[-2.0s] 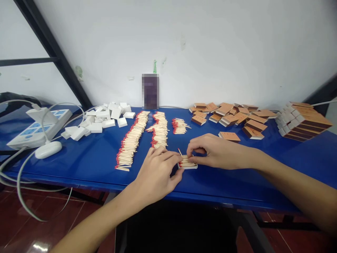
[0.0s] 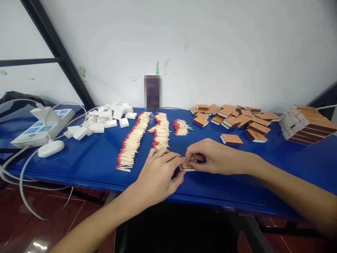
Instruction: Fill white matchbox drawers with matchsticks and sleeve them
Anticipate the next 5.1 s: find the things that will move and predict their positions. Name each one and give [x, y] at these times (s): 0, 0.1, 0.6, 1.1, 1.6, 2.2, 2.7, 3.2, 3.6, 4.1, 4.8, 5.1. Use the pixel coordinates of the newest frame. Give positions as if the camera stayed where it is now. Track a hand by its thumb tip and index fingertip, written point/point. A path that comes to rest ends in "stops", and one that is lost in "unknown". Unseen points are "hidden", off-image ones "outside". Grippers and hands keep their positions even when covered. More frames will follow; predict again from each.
brown matchbox sleeve: [232, 140] [232, 140] [232, 140] [232, 140] [232, 140] [232, 140] [226, 145] [222, 149] [209, 164] [205, 162] [204, 162] [202, 163]
left hand: [183, 169]/[186, 165] [183, 168]/[186, 164] [183, 168]/[186, 163] [183, 169]/[186, 163] [186, 171]/[194, 166] [184, 171]/[192, 166] [185, 170]/[191, 168] [185, 170]/[192, 166] [182, 171]/[196, 164] [182, 173]/[195, 165] [178, 173]/[195, 166] [174, 174]/[196, 167]
right hand: [187, 166]/[194, 167] [187, 166]/[193, 167] [187, 164]/[193, 164] [190, 159]/[190, 160] [192, 160]/[191, 161] [189, 163]/[190, 162] [201, 145]/[198, 149] [224, 155]/[214, 146] [210, 173]/[200, 157] [208, 169]/[198, 156] [207, 169]/[198, 159] [204, 170]/[196, 160]

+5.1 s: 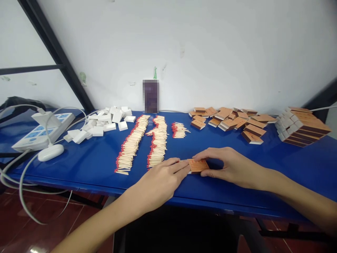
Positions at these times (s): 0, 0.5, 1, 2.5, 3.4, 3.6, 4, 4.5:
white matchbox drawer filled with matches: [188, 167] [183, 169] [180, 170] hidden hidden hidden hidden hidden
brown matchbox sleeve: [199, 166] [194, 168] [189, 170] [292, 145] [296, 145] [297, 145] stops
empty white matchbox drawer: [123, 126] [123, 126] [123, 126] [123, 126] [123, 126] [121, 127] [168, 151] [190, 174]
left hand: [172, 177]/[193, 170] [182, 176]/[189, 156] [183, 179]/[184, 162] [181, 174]/[184, 164] [118, 129]/[117, 125] [125, 131]/[124, 123] [158, 160]/[160, 162] [177, 180]/[181, 183]
right hand: [201, 173]/[193, 163] [196, 177]/[189, 166] [192, 178]/[185, 167] [295, 146]/[288, 144] [237, 148]/[229, 143] [212, 147]/[204, 145] [183, 137]/[181, 133] [181, 138]/[180, 140]

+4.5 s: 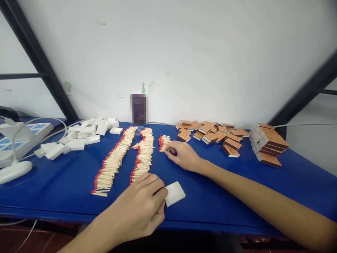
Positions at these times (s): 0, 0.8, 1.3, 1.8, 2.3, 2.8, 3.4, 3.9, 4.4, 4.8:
small bunch of red-tipped matchsticks: [164, 148] [165, 150] [166, 152] [166, 152] [165, 152] [165, 152] [165, 152] [165, 153] stops
left hand: [162, 200]/[166, 203] [169, 209]/[178, 196] [171, 211]/[179, 200] [166, 209]/[174, 204] [172, 213]/[178, 201] stops

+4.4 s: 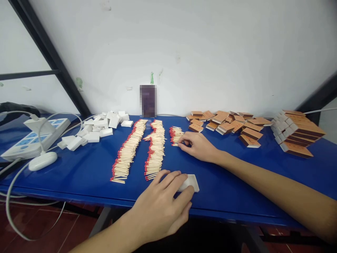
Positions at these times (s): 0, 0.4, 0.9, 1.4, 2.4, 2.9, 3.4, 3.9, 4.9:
left hand: [188, 202]/[193, 191] [187, 201]/[193, 190] [187, 201]/[193, 190] [188, 202]/[193, 191] [188, 202]/[193, 191] [188, 202]/[193, 191] [187, 202]/[193, 188] [192, 213]/[203, 201] [194, 213]/[199, 191]

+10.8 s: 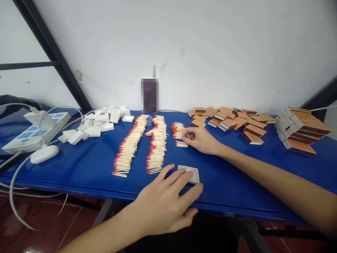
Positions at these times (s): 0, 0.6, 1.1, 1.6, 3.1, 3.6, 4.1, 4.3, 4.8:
right hand: [182, 139]/[184, 142] [184, 139]/[180, 140] [181, 139]/[182, 143] [182, 140]/[183, 144] [183, 140]/[178, 142] stops

